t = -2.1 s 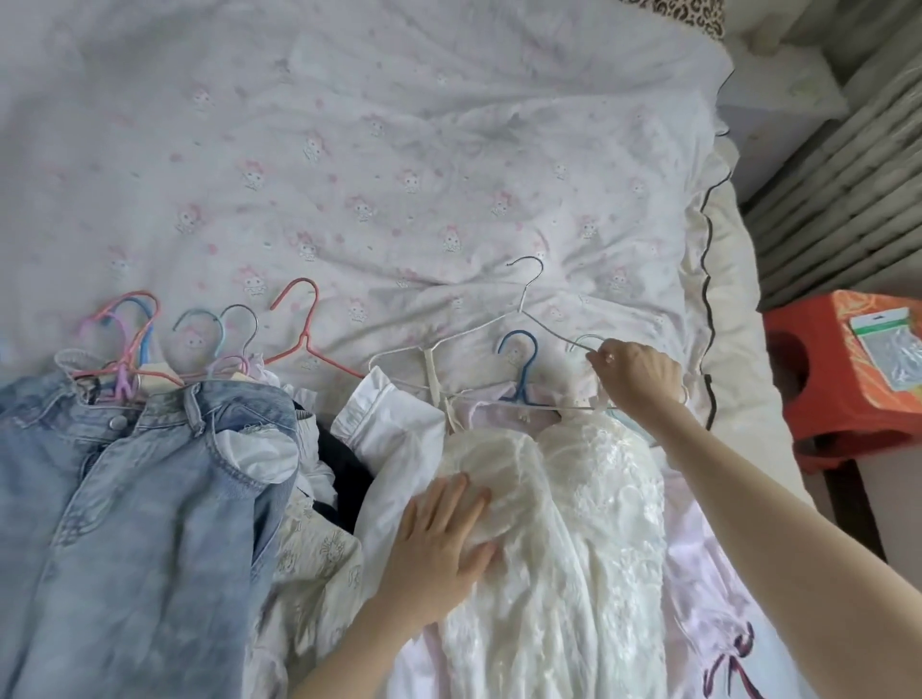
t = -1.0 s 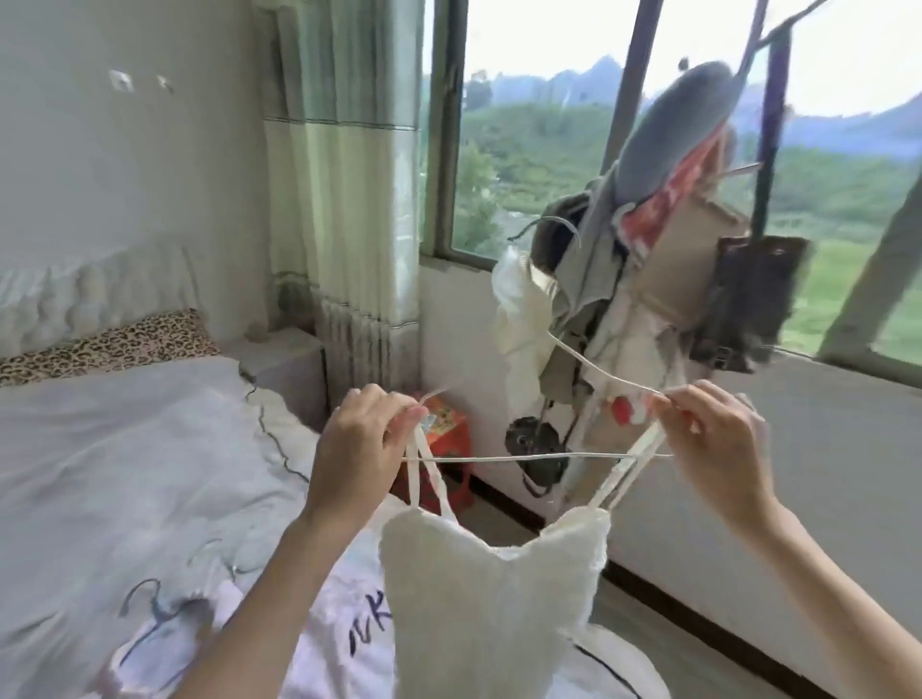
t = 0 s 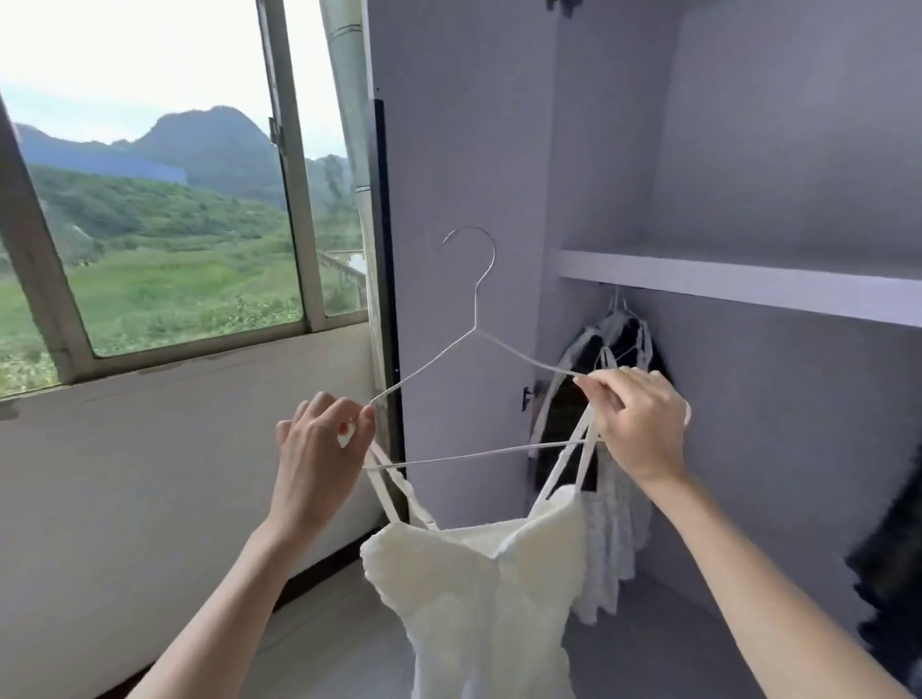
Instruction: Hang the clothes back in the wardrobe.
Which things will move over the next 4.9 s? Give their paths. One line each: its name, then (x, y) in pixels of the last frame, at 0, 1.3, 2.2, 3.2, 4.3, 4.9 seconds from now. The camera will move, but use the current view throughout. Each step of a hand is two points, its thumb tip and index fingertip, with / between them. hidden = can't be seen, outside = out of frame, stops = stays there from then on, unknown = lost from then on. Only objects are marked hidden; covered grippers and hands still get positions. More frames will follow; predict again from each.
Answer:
cream lace dress on white hanger: (483, 613) (639, 475) (618, 439) (607, 457) (619, 620) (621, 548)
left hand: (371, 406)/(366, 427) (587, 306)/(590, 281) (586, 300)/(602, 263) (587, 433)/(594, 420) (586, 683)/(582, 680) (594, 626)/(588, 606)
right hand: (584, 369)/(590, 382) (705, 401)/(689, 395) (642, 351)/(638, 355) (617, 434)/(621, 429) outside (617, 630)/(626, 626)

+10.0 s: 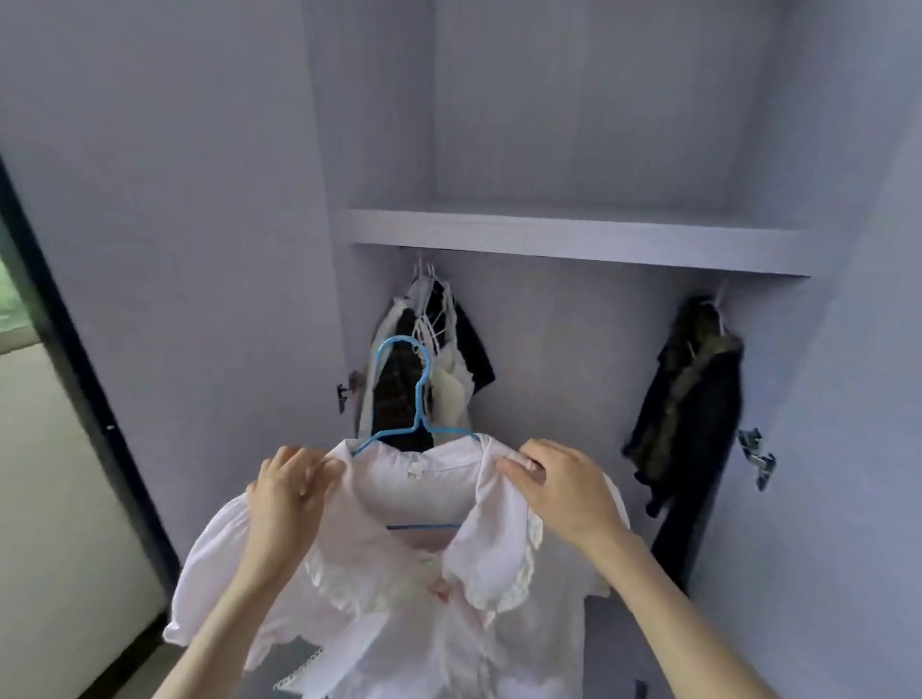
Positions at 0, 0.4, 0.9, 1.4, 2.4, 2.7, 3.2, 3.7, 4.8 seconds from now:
pink ruffled blouse on blue hanger: (432, 591) (557, 528) (585, 387) (580, 364) (605, 358) stops
left hand: (331, 466)/(329, 481) (477, 406)/(486, 389) (542, 258)/(545, 221) (536, 260)/(541, 225) (506, 337)/(505, 306) (426, 479)/(413, 449) outside unknown
right hand: (497, 458)/(537, 480) (612, 436)/(635, 463) (608, 356)/(609, 362) (595, 325)/(594, 326) (583, 349)/(593, 338) (478, 435)/(480, 406) outside unknown

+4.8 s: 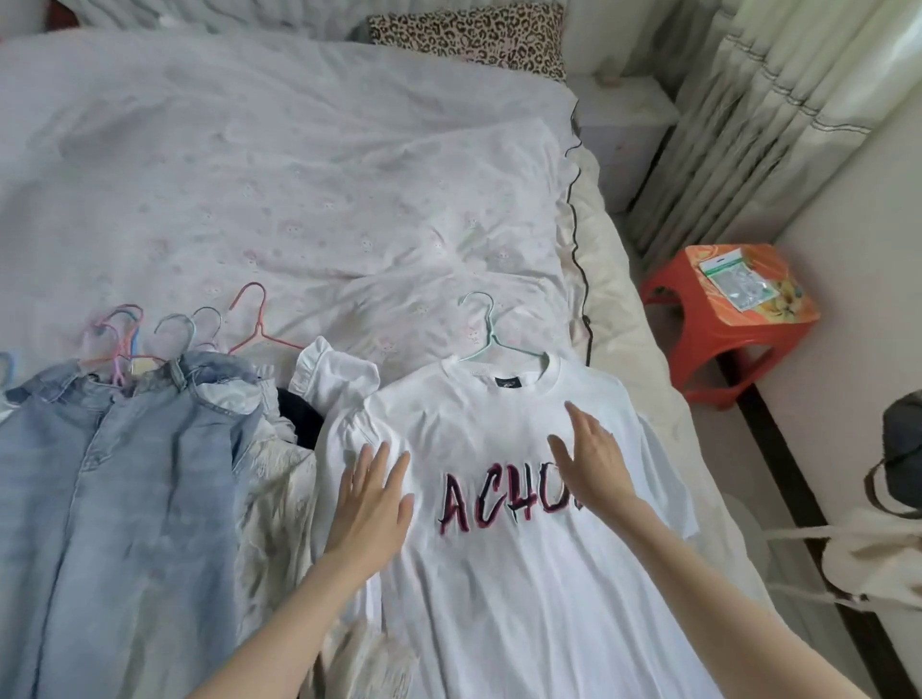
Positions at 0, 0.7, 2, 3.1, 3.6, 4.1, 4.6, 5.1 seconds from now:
white ACHOCK T-shirt on mint hanger: (519, 548) (520, 524) outside hidden hidden hidden hidden hidden
left hand: (411, 484)/(402, 445) (411, 376)/(411, 390) unknown
right hand: (553, 437)/(568, 402) (564, 367)/(564, 369) unknown

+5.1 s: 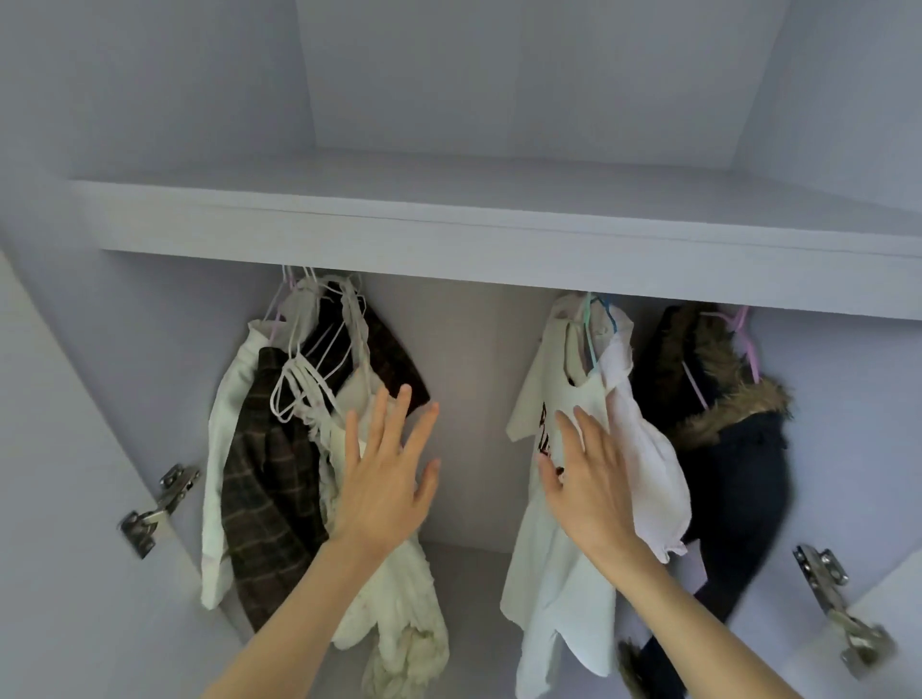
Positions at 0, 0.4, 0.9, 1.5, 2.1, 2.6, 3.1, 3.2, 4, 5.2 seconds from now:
left hand: (433, 455)/(428, 401) outside/(255, 657) unknown
right hand: (542, 453)/(558, 430) (357, 634)/(366, 562) outside unknown

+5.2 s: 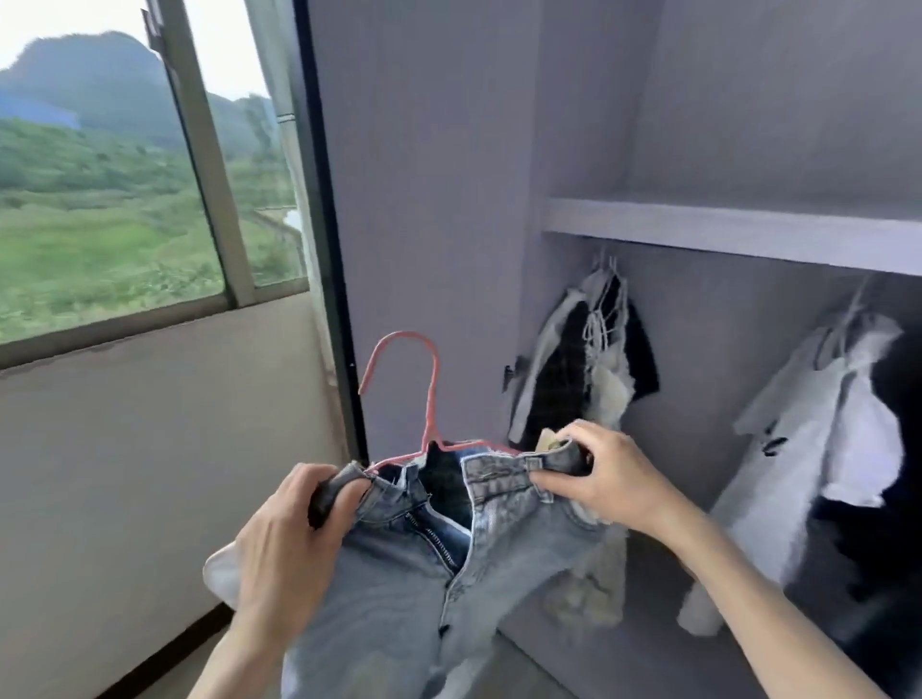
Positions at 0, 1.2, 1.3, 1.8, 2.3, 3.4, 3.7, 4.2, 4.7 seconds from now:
blue jeans on red hanger: (418, 584) (710, 504) (710, 476) (672, 381) (658, 387) (638, 449) hidden hidden hidden
left hand: (358, 485)/(342, 491) (645, 348)/(646, 343) (647, 317)/(651, 301) (637, 244)/(640, 208) (633, 247)/(639, 210) (374, 664)/(344, 645) outside unknown
right hand: (526, 477)/(548, 465) (726, 435)/(725, 436) (712, 408)/(713, 406) (699, 310)/(705, 314) (680, 320)/(691, 325) (457, 558)/(435, 507) outside unknown

